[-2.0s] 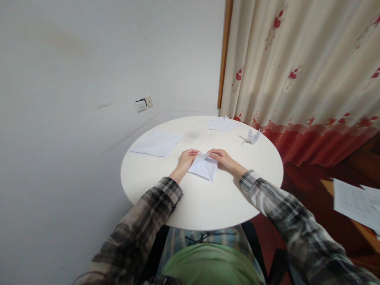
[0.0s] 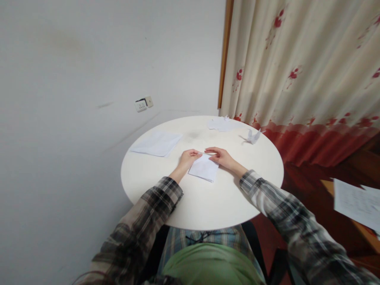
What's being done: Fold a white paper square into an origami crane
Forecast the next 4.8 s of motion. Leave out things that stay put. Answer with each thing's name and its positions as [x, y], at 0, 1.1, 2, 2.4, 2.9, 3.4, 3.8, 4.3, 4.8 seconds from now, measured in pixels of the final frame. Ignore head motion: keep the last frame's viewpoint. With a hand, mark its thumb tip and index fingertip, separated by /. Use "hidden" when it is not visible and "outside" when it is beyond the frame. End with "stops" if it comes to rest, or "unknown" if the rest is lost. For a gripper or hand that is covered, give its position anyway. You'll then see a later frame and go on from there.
right hand: [210, 159]/[206, 151] [210, 158]/[207, 153] [209, 159]/[207, 154] [209, 160]/[206, 155] [209, 159]/[208, 158] [210, 155]/[211, 156] [210, 156]/[210, 156] [210, 156]/[211, 157] [209, 159]/[210, 160]

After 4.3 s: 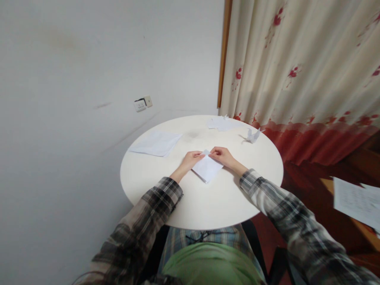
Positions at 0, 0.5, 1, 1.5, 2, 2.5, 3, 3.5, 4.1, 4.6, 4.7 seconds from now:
folded white paper square: [207, 167] [207, 169] [207, 169] [206, 169] [206, 169] [206, 163] [206, 160] [206, 155] [206, 150] stops
left hand: [206, 156]/[206, 156] [206, 157]/[205, 156] [206, 157]/[205, 156] [205, 156]/[205, 155] [206, 156]/[205, 156] [204, 154]/[202, 155] [203, 153]/[203, 153] [200, 150]/[200, 150] [197, 147]/[197, 148] [193, 146]/[193, 146] [193, 146]/[193, 147]
right hand: [210, 156]/[211, 157] [209, 159]/[210, 160] [208, 159]/[210, 160] [208, 159]/[210, 160] [209, 158]/[210, 158] [209, 157]/[210, 156] [211, 153]/[210, 152] [214, 150]/[213, 150] [216, 147]/[213, 146] stops

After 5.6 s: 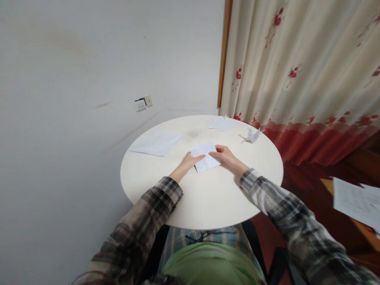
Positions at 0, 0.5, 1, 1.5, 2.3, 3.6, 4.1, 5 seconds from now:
folded white paper square: [205, 157] [205, 158] [206, 154] [207, 151] [210, 148] [206, 158] [200, 152] [208, 148]
left hand: [206, 156]/[205, 150] [206, 157]/[203, 153] [205, 155]/[203, 154] [202, 155]/[201, 153] [199, 154]/[198, 153] [199, 150]/[200, 149] [191, 145]/[192, 144] [198, 148]/[198, 144]
right hand: [211, 154]/[209, 151] [211, 156]/[211, 154] [212, 153]/[212, 153] [212, 151]/[213, 151] [215, 148]/[214, 145] [210, 156]/[209, 153] [210, 155]/[211, 157] [218, 149]/[218, 150]

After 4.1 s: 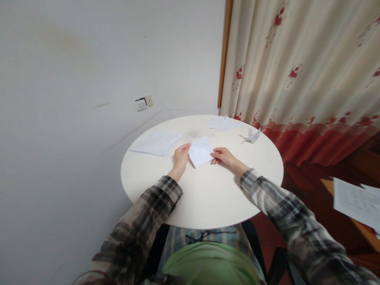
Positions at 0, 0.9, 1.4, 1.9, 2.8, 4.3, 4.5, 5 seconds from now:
folded white paper square: [200, 152] [208, 148] [209, 147] [209, 147] [204, 153] [207, 160] stops
left hand: [191, 145]/[192, 144] [199, 148]/[198, 144] [208, 158]/[203, 143] [208, 158]/[201, 141] [197, 156]/[197, 143] [202, 157]/[204, 154] [201, 156]/[202, 155] [199, 154]/[201, 151]
right hand: [210, 155]/[211, 157] [218, 149]/[218, 150] [220, 149]/[219, 149] [219, 148]/[219, 149] [215, 151]/[215, 153] [212, 156]/[211, 156] [212, 155]/[212, 154] [214, 154]/[213, 153]

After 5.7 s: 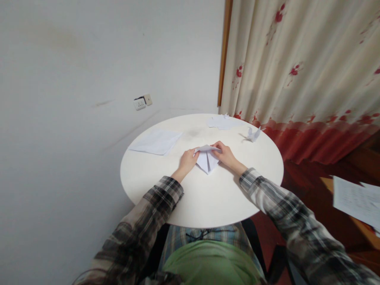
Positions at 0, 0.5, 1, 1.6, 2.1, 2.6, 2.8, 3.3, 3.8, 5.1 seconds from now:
folded white paper square: [207, 159] [207, 161] [208, 159] [208, 160] [208, 160] [208, 159] [208, 157] [211, 157] [209, 155] [203, 151]
left hand: [199, 152]/[201, 149] [198, 154]/[201, 150] [198, 155]/[199, 152] [198, 155]/[199, 152] [199, 154]/[199, 152] [201, 153]/[201, 149] [201, 152]/[201, 147] [205, 160]/[213, 157] [208, 159]/[212, 156] [202, 157]/[202, 143]

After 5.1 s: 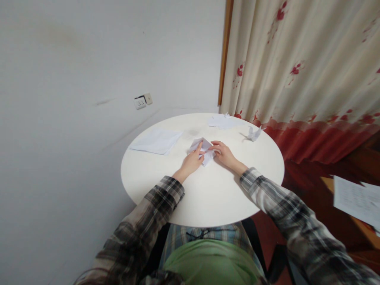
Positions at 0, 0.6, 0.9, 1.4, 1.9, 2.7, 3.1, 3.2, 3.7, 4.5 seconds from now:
left hand: [203, 157]/[202, 142] [207, 160]/[206, 144] [208, 162]/[207, 144] [208, 162]/[208, 145] [208, 162]/[209, 145] [209, 162]/[214, 158] [208, 161]/[214, 160] [207, 161]/[213, 160] [205, 159]/[210, 159] [210, 160]/[210, 154]
right hand: [217, 153]/[208, 151] [217, 151]/[210, 150] [217, 151]/[210, 150] [214, 151]/[209, 150] [214, 152]/[210, 150] [216, 152]/[211, 151] [215, 154]/[210, 151] [215, 153]/[210, 151] [212, 156]/[213, 147] [208, 161]/[207, 148]

